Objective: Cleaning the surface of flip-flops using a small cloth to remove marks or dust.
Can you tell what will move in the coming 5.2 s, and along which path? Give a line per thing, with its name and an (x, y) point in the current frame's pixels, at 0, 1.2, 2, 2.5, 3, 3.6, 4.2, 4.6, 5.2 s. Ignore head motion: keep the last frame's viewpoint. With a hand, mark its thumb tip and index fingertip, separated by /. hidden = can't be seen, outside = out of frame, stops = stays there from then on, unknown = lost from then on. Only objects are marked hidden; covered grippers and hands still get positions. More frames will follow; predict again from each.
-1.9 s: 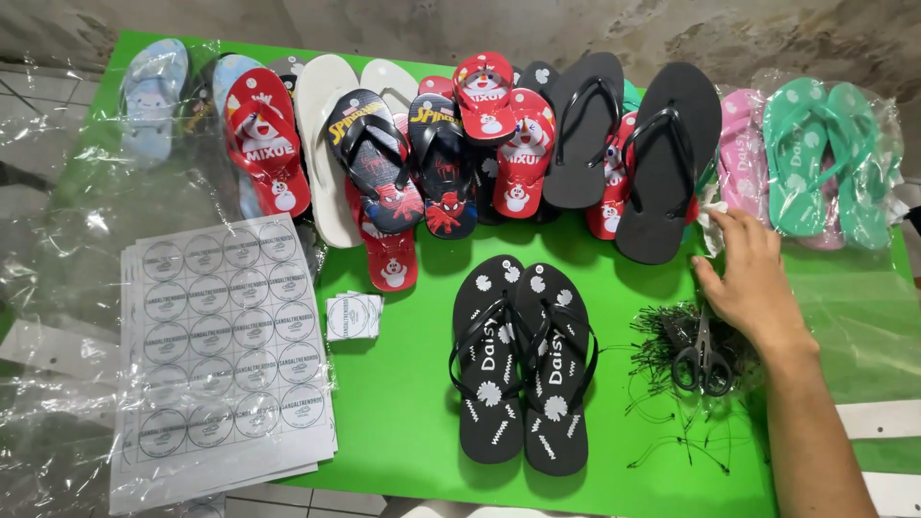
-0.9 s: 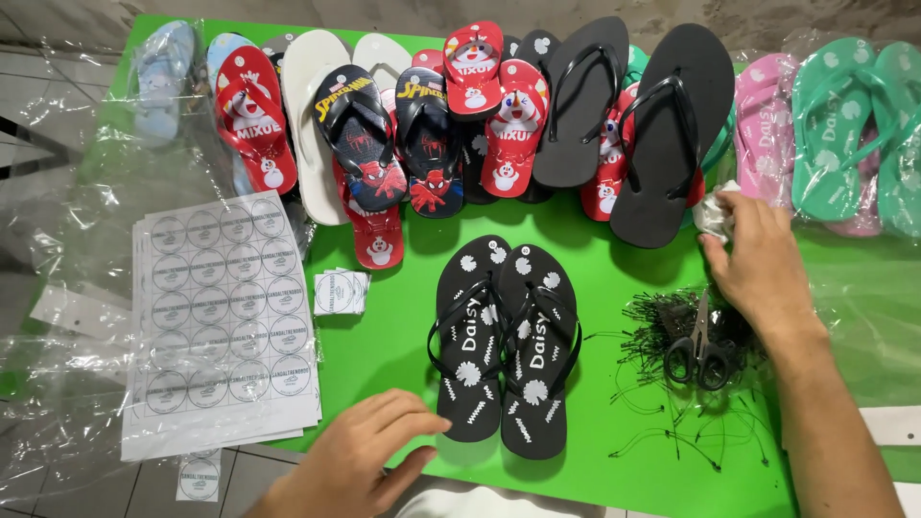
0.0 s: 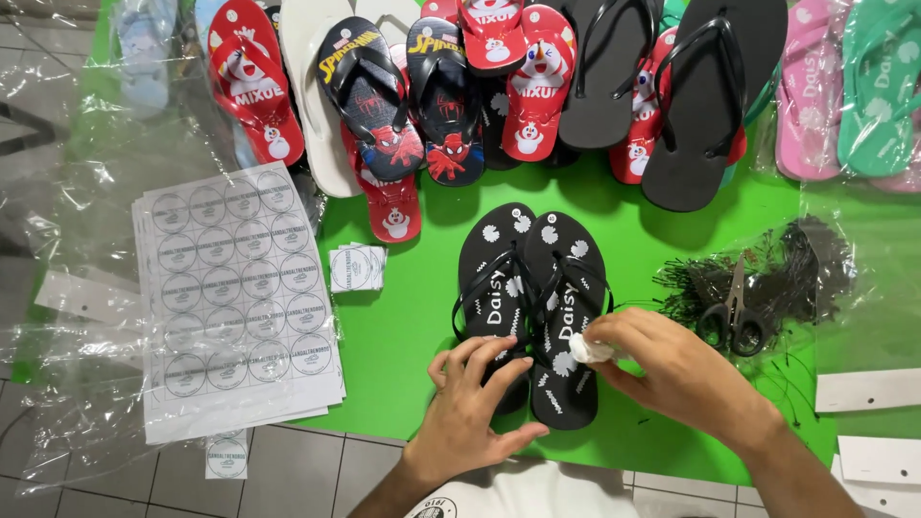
small white cloth: (587, 348) (552, 381) (562, 437) (548, 351) (585, 320) (517, 324) (486, 356) (485, 328) (479, 343)
black Daisy flip-flop: (494, 312) (496, 311) (498, 309) (498, 312) (501, 310) (511, 312) stops
black Daisy flip-flop: (566, 321) (569, 316) (567, 317) (573, 314) (605, 295) stops
left hand: (549, 429)/(528, 366) (550, 418)/(530, 356) (545, 419)/(528, 357) (540, 401)/(475, 322) (529, 395)/(470, 331) (525, 407)/(482, 338) (519, 404)/(469, 339) stops
right hand: (597, 363)/(590, 340) (558, 394)/(555, 389) (570, 443)/(561, 440) (564, 361)/(553, 342) (596, 336)/(589, 313) (538, 335)/(529, 318) (505, 365)/(491, 361) (506, 339)/(490, 326) (493, 352)/(480, 343)

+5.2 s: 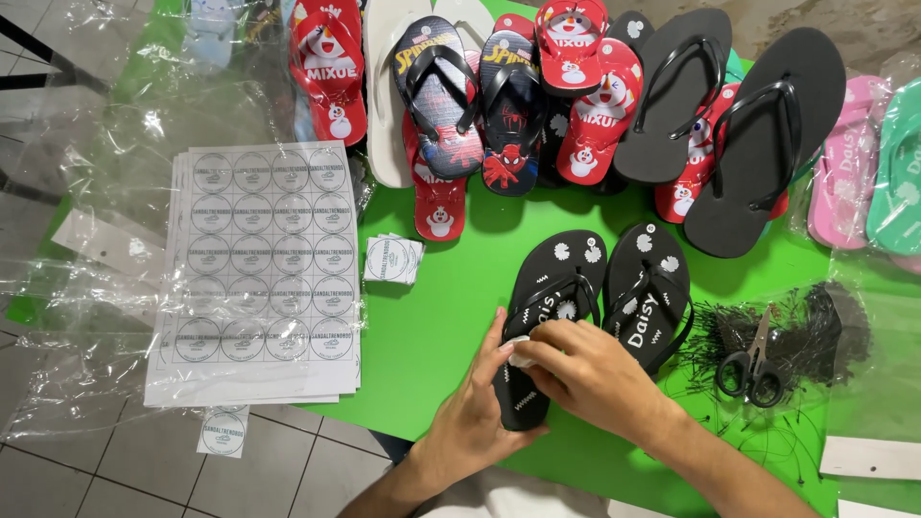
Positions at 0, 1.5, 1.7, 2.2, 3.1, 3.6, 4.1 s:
small white cloth: (518, 353) (559, 287) (523, 309) (555, 253) (547, 260) (542, 313) (538, 304)
left hand: (550, 424)/(512, 346) (549, 424)/(547, 350) (549, 424)/(549, 357) (544, 422)/(545, 361) (547, 424)/(547, 364) stops
right hand: (529, 364)/(519, 352) (571, 302)/(557, 285) (536, 317)/(523, 312) (561, 262)/(548, 255) (556, 262)/(544, 259) (547, 311)/(535, 309) (550, 294)/(538, 291)

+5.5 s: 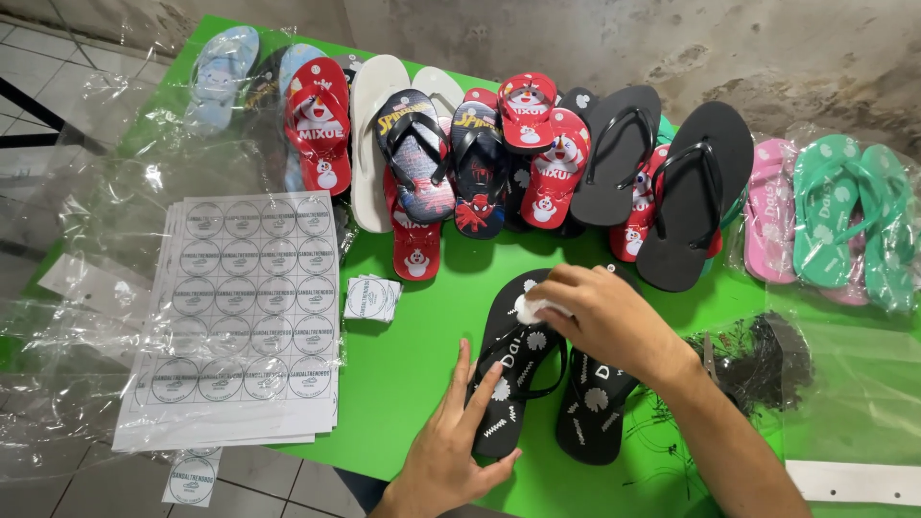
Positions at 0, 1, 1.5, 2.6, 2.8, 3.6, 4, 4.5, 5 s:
small white cloth: (530, 309) (519, 373) (487, 441) (571, 277) (544, 317) (518, 298) (516, 295) (487, 324) (490, 330)
left hand: (517, 453)/(497, 364) (515, 447)/(472, 356) (521, 448)/(474, 358) (494, 448)/(461, 359) (494, 447)/(463, 358) (490, 452)/(474, 368) (490, 452)/(478, 372) (495, 449)/(480, 373) (492, 445)/(488, 377)
right hand: (537, 314)/(529, 307) (530, 376)/(537, 382) (507, 436)/(499, 441) (570, 283)/(568, 276) (549, 319)/(543, 309) (526, 289)/(516, 284) (528, 291)/(517, 285) (502, 321)/(488, 309) (501, 327)/(489, 320)

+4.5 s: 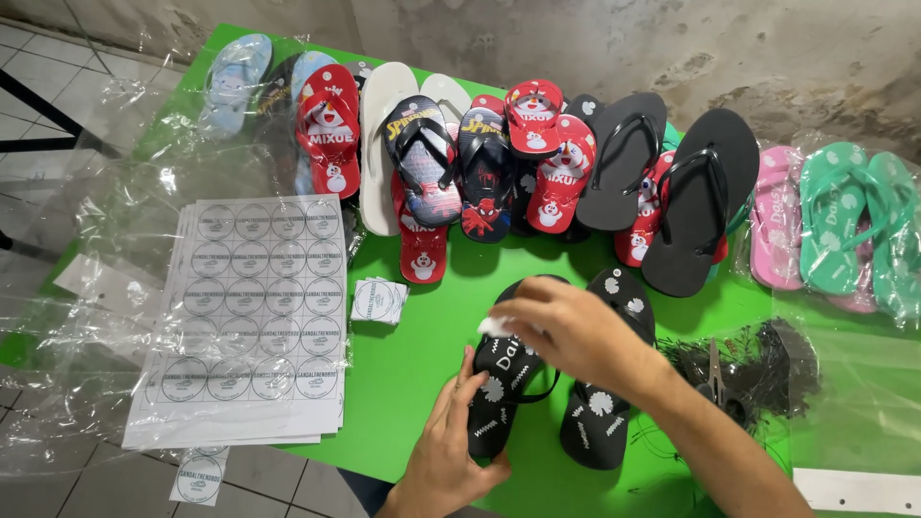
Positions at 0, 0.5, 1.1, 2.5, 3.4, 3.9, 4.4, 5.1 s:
small white cloth: (494, 327) (497, 333) (553, 301) (537, 352) (625, 317) (616, 317) (582, 343) (622, 331)
black Daisy flip-flop: (508, 366) (513, 365) (511, 361) (503, 347) stops
left hand: (501, 452)/(486, 376) (497, 449)/(494, 380) (495, 444)/(486, 368) (502, 429)/(476, 365) (597, 487)/(601, 417) (590, 483)/(598, 416) (585, 486)/(597, 414) (579, 455)/(586, 418)
right hand: (508, 324)/(494, 312) (508, 330)/(496, 323) (563, 305)/(557, 296) (558, 353)/(536, 345) (631, 327)/(628, 304) (625, 328)/(615, 316) (596, 359)/(574, 351) (624, 347)/(617, 337)

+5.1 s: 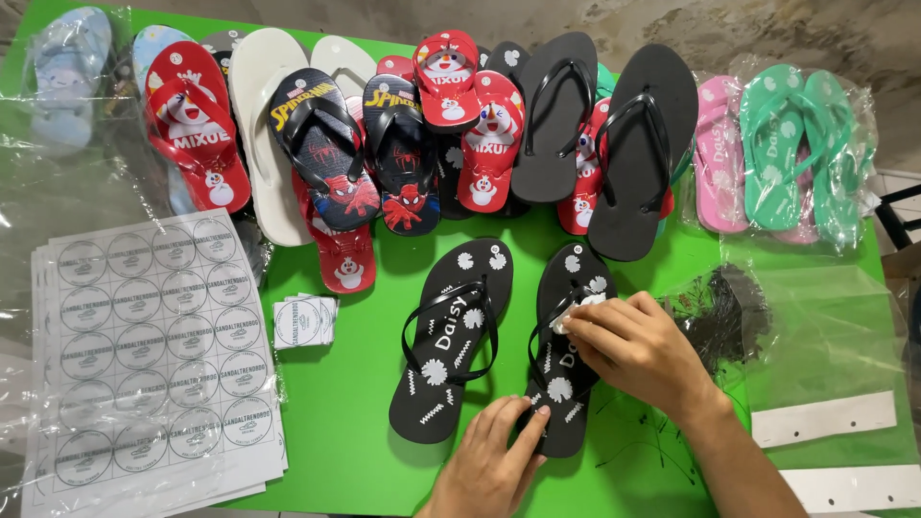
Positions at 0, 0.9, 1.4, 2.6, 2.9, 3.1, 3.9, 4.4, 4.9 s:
small white cloth: (570, 317) (547, 389) (552, 374) (565, 354) (562, 453) (573, 367) (604, 326) (610, 315) (613, 352)
black Daisy flip-flop: (566, 350) (572, 349) (575, 349) (580, 355) (581, 350) stops
left hand: (542, 451)/(544, 411) (548, 458)/(526, 396) (546, 452)/(524, 393) (544, 452)/(521, 391) (536, 454)/(520, 388) (543, 452)/(526, 392) (548, 459)/(531, 394) (578, 447)/(542, 383) (578, 451)/(541, 384)
right hand: (575, 333)/(565, 325) (557, 404)/(553, 404) (561, 389)/(556, 388) (571, 372)/(569, 370) (570, 465)/(560, 467) (586, 384)/(580, 377) (623, 339)/(617, 329) (610, 328)/(610, 324) (621, 367)/(615, 357)

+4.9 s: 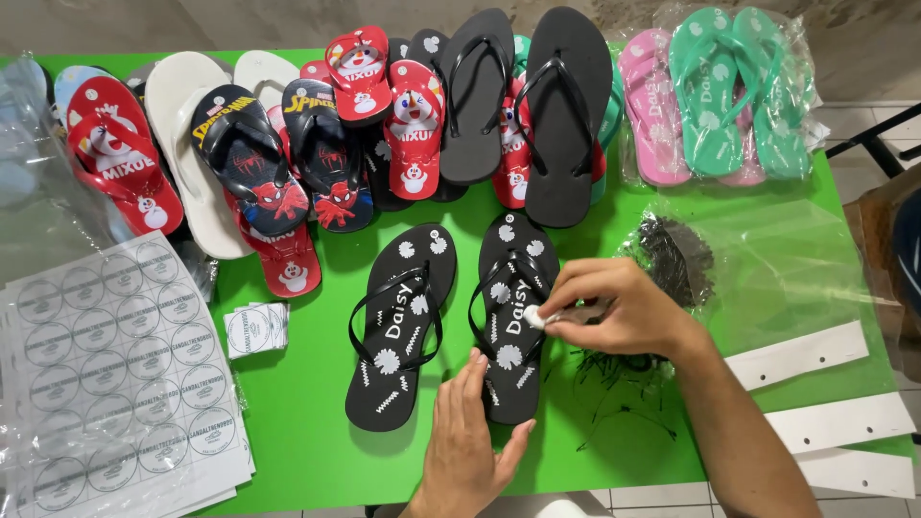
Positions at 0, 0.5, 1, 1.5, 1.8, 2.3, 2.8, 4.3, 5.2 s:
small white cloth: (538, 317) (529, 298) (514, 344) (526, 400) (507, 344) (555, 243) (536, 252) (536, 264) (539, 275)
black Daisy flip-flop: (514, 321) (513, 316) (515, 316) (516, 316) (516, 316) (518, 327) (532, 344) stops
left hand: (529, 419)/(482, 359) (529, 417)/(482, 358) (528, 417)/(480, 357) (523, 421)/(481, 357) (533, 422)/(480, 356) (529, 428)/(483, 361) (521, 452)/(508, 392) (520, 456)/(507, 407) (521, 455)/(508, 406)
right hand: (547, 330)/(540, 320) (537, 325)/(532, 317) (533, 354)/(522, 349) (535, 397)/(518, 404) (519, 360)/(509, 360) (553, 263)/(553, 247) (550, 259)/(542, 241) (549, 267)/(538, 250) (539, 272)/(535, 264)

